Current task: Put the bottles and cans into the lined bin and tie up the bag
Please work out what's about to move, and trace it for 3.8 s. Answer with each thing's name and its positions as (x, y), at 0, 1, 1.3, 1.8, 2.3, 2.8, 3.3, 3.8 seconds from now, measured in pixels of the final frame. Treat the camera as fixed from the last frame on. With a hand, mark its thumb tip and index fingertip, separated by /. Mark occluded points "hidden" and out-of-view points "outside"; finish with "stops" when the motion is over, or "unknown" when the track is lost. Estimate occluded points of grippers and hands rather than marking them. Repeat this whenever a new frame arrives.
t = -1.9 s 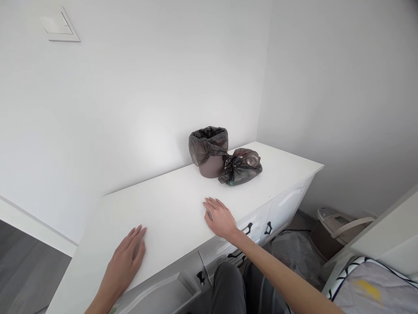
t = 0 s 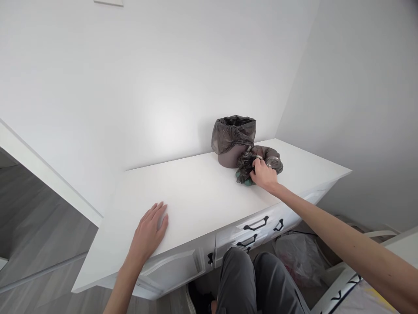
loose dark plastic bag: (259, 165) (203, 206) (209, 204) (217, 201) (214, 202) (217, 198) (215, 188) (212, 191)
left hand: (167, 216)/(168, 206) (190, 203)/(196, 195) (199, 200)/(204, 195) (208, 199)/(209, 194) (209, 194)/(209, 196) (210, 176)/(208, 179) (214, 173)/(210, 177) (203, 168)/(201, 170)
right hand: (254, 170)/(254, 165) (211, 204)/(203, 198) (215, 203)/(208, 197) (226, 197)/(219, 189) (212, 207)/(216, 200) (213, 199)/(219, 192) (217, 194)/(219, 189) (217, 210)/(221, 214)

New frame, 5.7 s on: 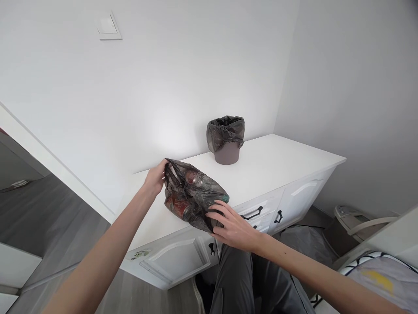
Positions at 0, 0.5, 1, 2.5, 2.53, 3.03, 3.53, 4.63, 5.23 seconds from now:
loose dark plastic bag: (194, 194) (195, 200) (196, 203) (197, 203) (197, 204) (199, 198) (197, 195) (197, 197) (199, 194)
clear bottle with teal cap: hidden hidden hidden (214, 207) (214, 208) (210, 207) (127, 182) stops
left hand: (172, 160)/(169, 166) (176, 176)/(187, 178) (180, 215)/(188, 211) (199, 224)/(216, 215) (203, 220)/(219, 212) (218, 207)/(222, 201) (119, 175)/(117, 169) unknown
right hand: (213, 232)/(216, 235) (201, 242)/(194, 237) (210, 222)/(205, 222) (224, 201)/(225, 199) (225, 201)/(226, 199) (231, 189)/(227, 189) (218, 189)/(221, 182) (219, 191)/(223, 184) (222, 194)/(229, 182)

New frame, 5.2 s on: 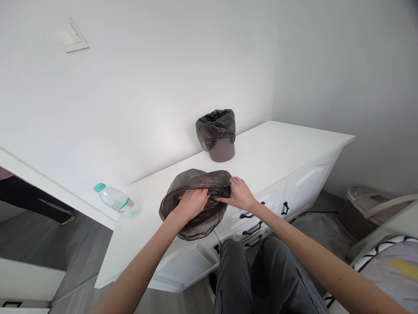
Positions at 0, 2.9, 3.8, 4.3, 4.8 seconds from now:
orange soda can: hidden (178, 209) (174, 197) hidden hidden
left hand: (209, 196)/(211, 189) (163, 218)/(174, 205) (175, 210)/(171, 182) unknown
right hand: (218, 197)/(224, 183) (224, 188)/(228, 181) stops

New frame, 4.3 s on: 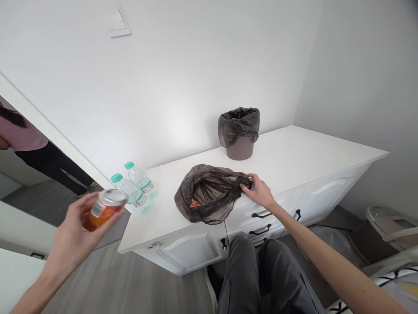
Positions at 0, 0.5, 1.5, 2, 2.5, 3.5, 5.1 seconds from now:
loose dark plastic bag: (208, 193) (209, 193) (208, 192) (209, 190) (204, 194) (200, 196) (199, 197)
orange soda can: (195, 204) (195, 204) (195, 204) (193, 206) (190, 208) (145, 166) (156, 174)

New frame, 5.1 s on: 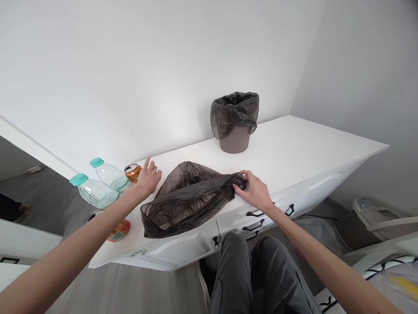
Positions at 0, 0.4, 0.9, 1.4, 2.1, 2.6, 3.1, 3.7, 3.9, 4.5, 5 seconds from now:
loose dark plastic bag: (187, 200) (191, 201) (217, 216) (220, 213) (200, 220) (194, 218) (194, 213) (184, 192) (193, 184) (201, 184) (205, 185)
left hand: (162, 181)/(166, 176) (171, 191)/(170, 179) (196, 222)/(188, 196) (193, 190)/(191, 192) (180, 198)/(180, 198) (166, 198)/(165, 198) unknown
right hand: (235, 185)/(239, 174) (236, 186)/(240, 175) (245, 179)/(250, 161) unknown

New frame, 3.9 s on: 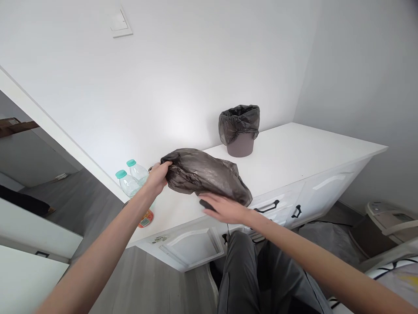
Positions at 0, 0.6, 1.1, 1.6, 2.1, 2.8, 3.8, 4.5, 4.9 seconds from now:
loose dark plastic bag: (206, 176) (212, 178) (215, 181) (218, 184) (215, 192) (219, 194) (229, 194) (233, 191) (228, 187)
left hand: (177, 161)/(174, 161) (194, 180)/(193, 172) (198, 188)/(198, 182) (196, 201)/(199, 189) (182, 208)/(180, 195) (192, 210)/(195, 196) (211, 208)/(216, 188) (225, 214)/(227, 190) (221, 185)/(218, 174)
right hand: (202, 211)/(196, 200) (217, 178)/(214, 170) (223, 193)/(223, 180) (256, 204)/(231, 198) (228, 171)/(226, 157) (216, 187)/(218, 178) (218, 188)/(212, 183) (247, 206)/(231, 194) (241, 185)/(231, 169)

